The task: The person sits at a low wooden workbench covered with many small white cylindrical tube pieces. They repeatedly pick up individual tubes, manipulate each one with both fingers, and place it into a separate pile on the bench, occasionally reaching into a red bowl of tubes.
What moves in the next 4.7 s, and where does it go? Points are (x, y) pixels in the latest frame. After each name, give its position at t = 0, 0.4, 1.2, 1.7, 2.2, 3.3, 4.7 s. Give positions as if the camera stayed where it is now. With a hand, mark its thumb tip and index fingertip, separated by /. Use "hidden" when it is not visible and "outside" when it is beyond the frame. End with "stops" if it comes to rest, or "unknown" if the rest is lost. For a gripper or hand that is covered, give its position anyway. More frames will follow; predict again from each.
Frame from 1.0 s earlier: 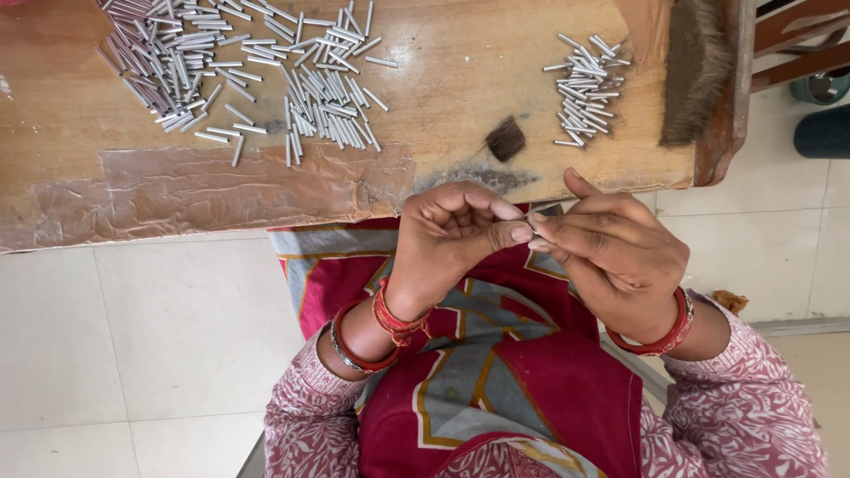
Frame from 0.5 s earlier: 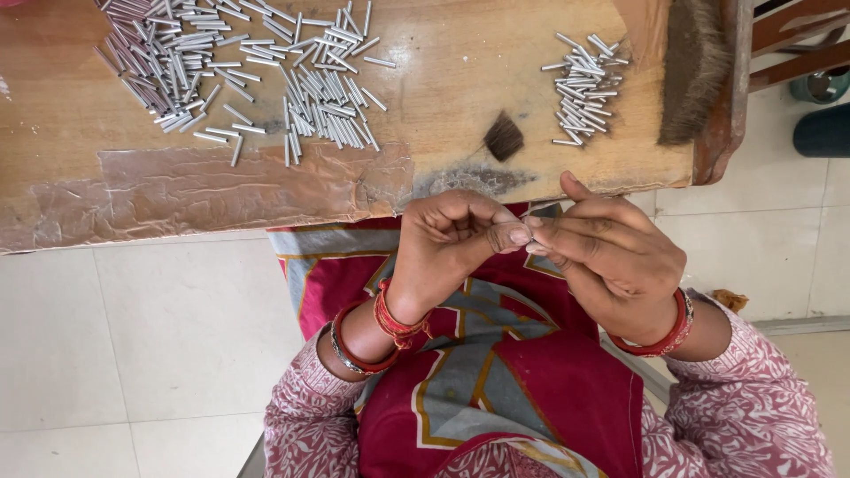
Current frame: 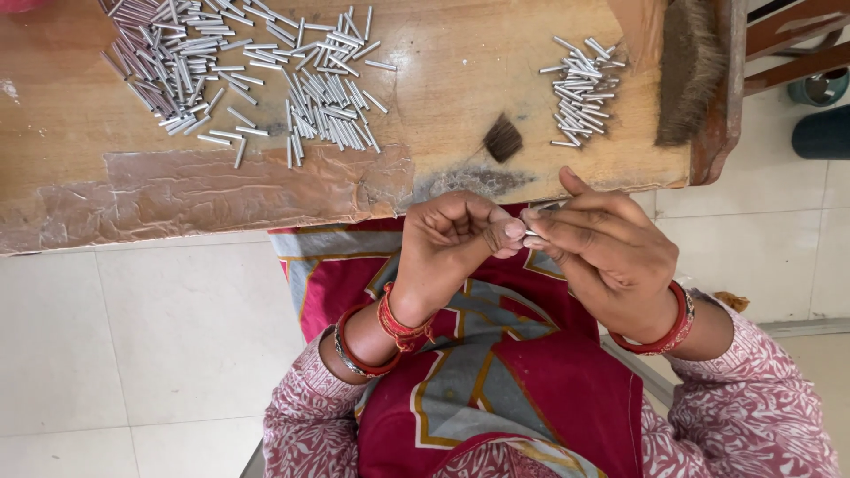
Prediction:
small silver-white tube: (530, 234) (528, 234) (535, 209) (522, 212) hidden (522, 216) (544, 216)
small dark brown bristle tuft: (502, 139) (502, 139) (510, 168) (508, 163) (514, 159) (495, 138) (495, 138)
left hand: (510, 227)/(509, 222) (509, 228)/(504, 224) (507, 156)/(511, 147) (511, 171)/(513, 136) (515, 173)/(512, 134) (510, 227)/(506, 213) (510, 211)/(524, 196)
right hand: (546, 234)/(533, 217) (547, 235)/(531, 218) (563, 199)/(530, 192) (535, 203)/(525, 189) (536, 200)/(531, 196) (529, 238)/(529, 216) (551, 223)/(547, 217)

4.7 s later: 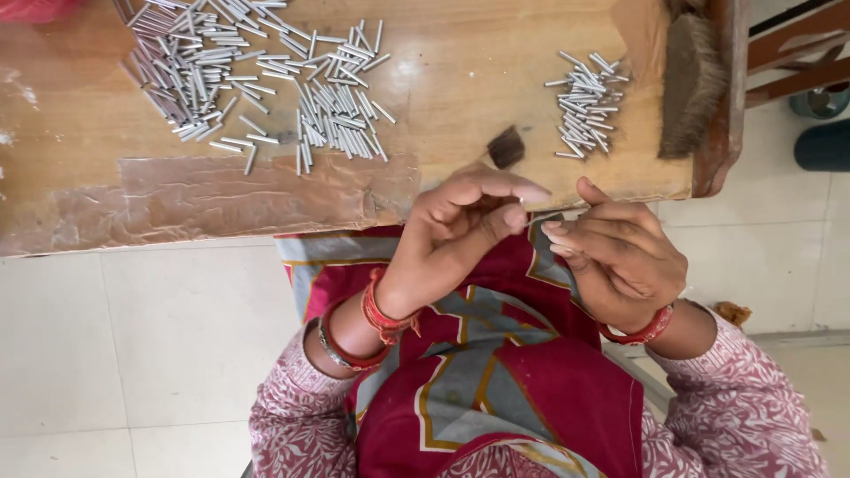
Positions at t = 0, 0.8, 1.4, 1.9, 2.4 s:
small silver-white tube: (552, 226) (541, 241) (542, 236) (535, 237) hidden
left hand: (520, 219)/(535, 206) (518, 234)/(519, 224) (521, 236)/(515, 223) (519, 239)/(513, 227) (495, 147)/(495, 123)
right hand: (559, 232)/(556, 226) (544, 248)/(549, 235) (537, 244)/(547, 200) (552, 247)/(543, 225) (584, 169)/(570, 150)

